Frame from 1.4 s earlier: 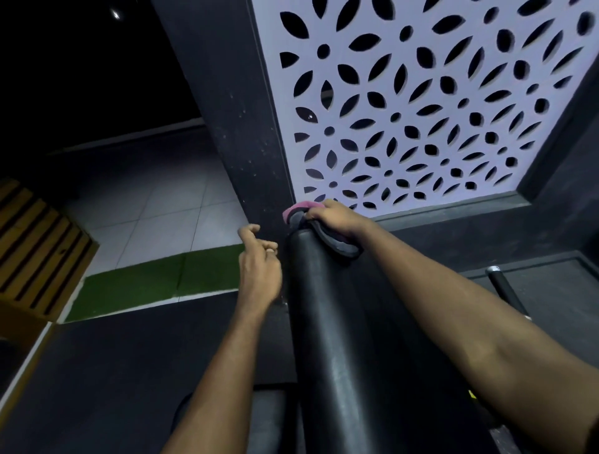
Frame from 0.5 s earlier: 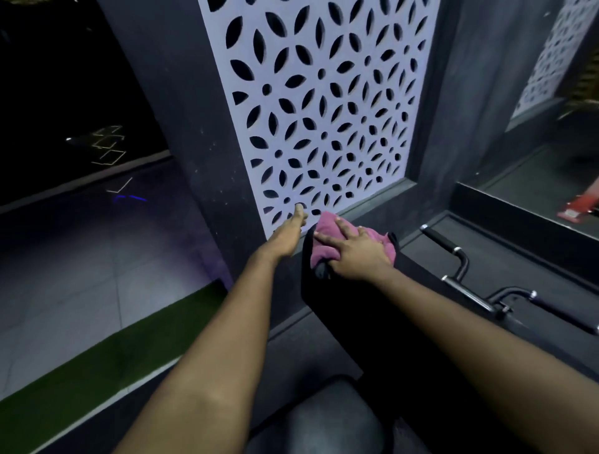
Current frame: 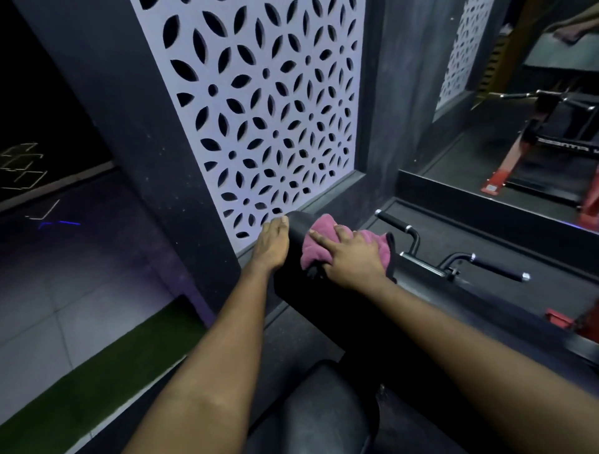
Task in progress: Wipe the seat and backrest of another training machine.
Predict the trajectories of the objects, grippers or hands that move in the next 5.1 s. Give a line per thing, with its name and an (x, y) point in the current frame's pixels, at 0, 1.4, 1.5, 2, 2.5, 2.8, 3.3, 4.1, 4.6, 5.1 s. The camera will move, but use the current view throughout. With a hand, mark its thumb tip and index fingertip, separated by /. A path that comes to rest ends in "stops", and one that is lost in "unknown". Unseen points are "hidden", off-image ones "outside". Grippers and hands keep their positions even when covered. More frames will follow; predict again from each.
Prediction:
pink and grey cleaning cloth: (344, 245) (495, 345) (500, 348) (585, 402) outside hidden hidden hidden hidden hidden
left hand: (283, 217)/(281, 217) (392, 268)/(383, 267) (393, 269)/(385, 268) (405, 264)/(392, 262) outside outside unknown
right hand: (320, 257)/(313, 227) (442, 345)/(462, 308) (446, 360)/(466, 319) (587, 407)/outside outside unknown

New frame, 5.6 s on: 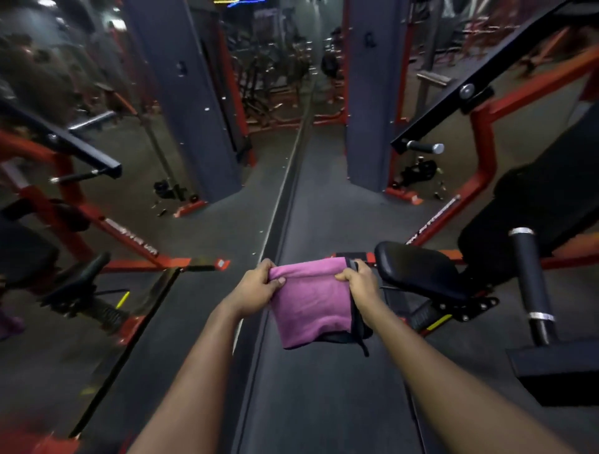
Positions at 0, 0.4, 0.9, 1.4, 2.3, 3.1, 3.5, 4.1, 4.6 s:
pink and grey cleaning cloth: (316, 301) (331, 233) (391, 216) (428, 231) (394, 250) (405, 254) (406, 249) (403, 255) (401, 256)
left hand: (281, 279)/(273, 279) (315, 215)/(310, 212) (381, 204)/(381, 204) (415, 216)/(416, 220) (379, 250)/(398, 256) (404, 259)/(416, 271) (389, 256)/(405, 264) (386, 264)/(394, 273) (385, 265)/(395, 273)
right hand: (339, 277)/(341, 272) (351, 224)/(353, 228) (406, 213)/(407, 210) (432, 229)/(434, 233) (377, 277)/(383, 273) (375, 254)/(378, 250) (382, 267)/(390, 273) (377, 273)/(388, 278) (377, 271)/(389, 276)

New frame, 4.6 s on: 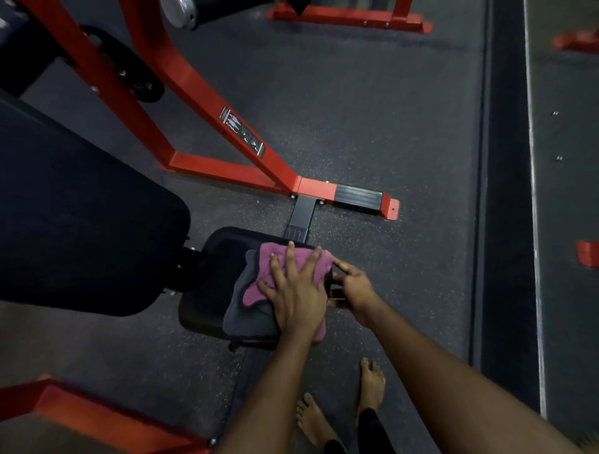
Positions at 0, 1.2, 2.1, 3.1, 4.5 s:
pink and grey cleaning cloth: (279, 292) (251, 272) (220, 248) (247, 300) (278, 319)
left hand: (320, 277)/(314, 248) (281, 247)/(273, 232) (249, 223)/(247, 221) (273, 274)/(264, 259) (307, 287)/(282, 267)
right hand: (335, 276)/(321, 256) (323, 248)/(318, 255) (315, 242)/(313, 250) (314, 244)/(311, 250) (310, 238)/(305, 265)

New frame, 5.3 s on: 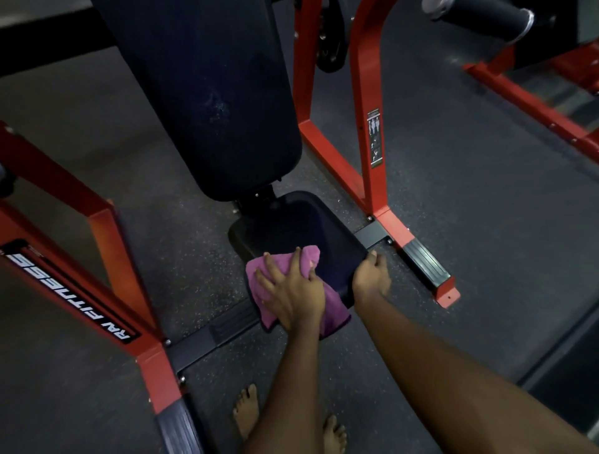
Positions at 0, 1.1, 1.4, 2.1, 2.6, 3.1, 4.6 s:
pink and grey cleaning cloth: (292, 288) (256, 256) (245, 239) (267, 230) (279, 222) (311, 209) (308, 235)
left hand: (312, 267)/(298, 247) (271, 238)/(257, 224) (256, 224)/(245, 212) (300, 229)/(311, 214) (313, 224)/(300, 202) (337, 212)/(331, 199) (345, 236)/(343, 222)
right hand: (377, 255)/(374, 257) (365, 253)/(368, 258) (365, 252)/(366, 257) (365, 252)/(365, 257) (366, 253)/(365, 257) (367, 253)/(366, 255) (387, 247)/(355, 251)

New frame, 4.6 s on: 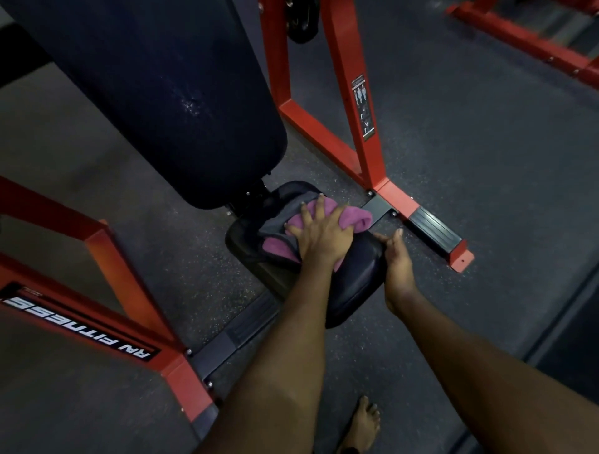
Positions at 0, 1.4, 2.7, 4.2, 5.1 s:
pink and grey cleaning cloth: (309, 229) (277, 203) (266, 269) (263, 215) (327, 205)
left hand: (348, 224)/(344, 209) (303, 195)/(297, 188) (258, 257)/(241, 252) (288, 205)/(282, 191) (356, 203)/(351, 204)
right hand: (396, 231)/(362, 239) (393, 229)/(375, 240) (380, 230)/(375, 236) (376, 236)/(372, 245) (405, 253)/(391, 258)

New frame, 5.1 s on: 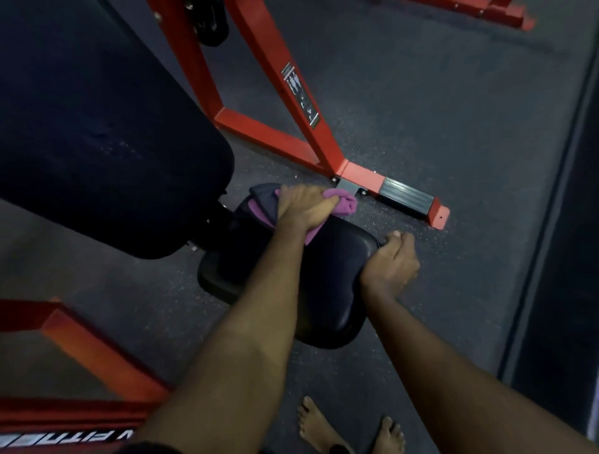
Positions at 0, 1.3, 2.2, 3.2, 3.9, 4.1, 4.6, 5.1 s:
pink and grey cleaning cloth: (298, 208) (366, 279) (348, 292) (329, 288) hidden hidden hidden hidden
left hand: (328, 196)/(322, 199) (329, 283)/(336, 264) (268, 298)/(254, 275) (136, 223)/(148, 205) unknown
right hand: (399, 236)/(384, 244) (357, 238)/(377, 229) (358, 270)/(395, 252) (325, 282)/(325, 204) unknown

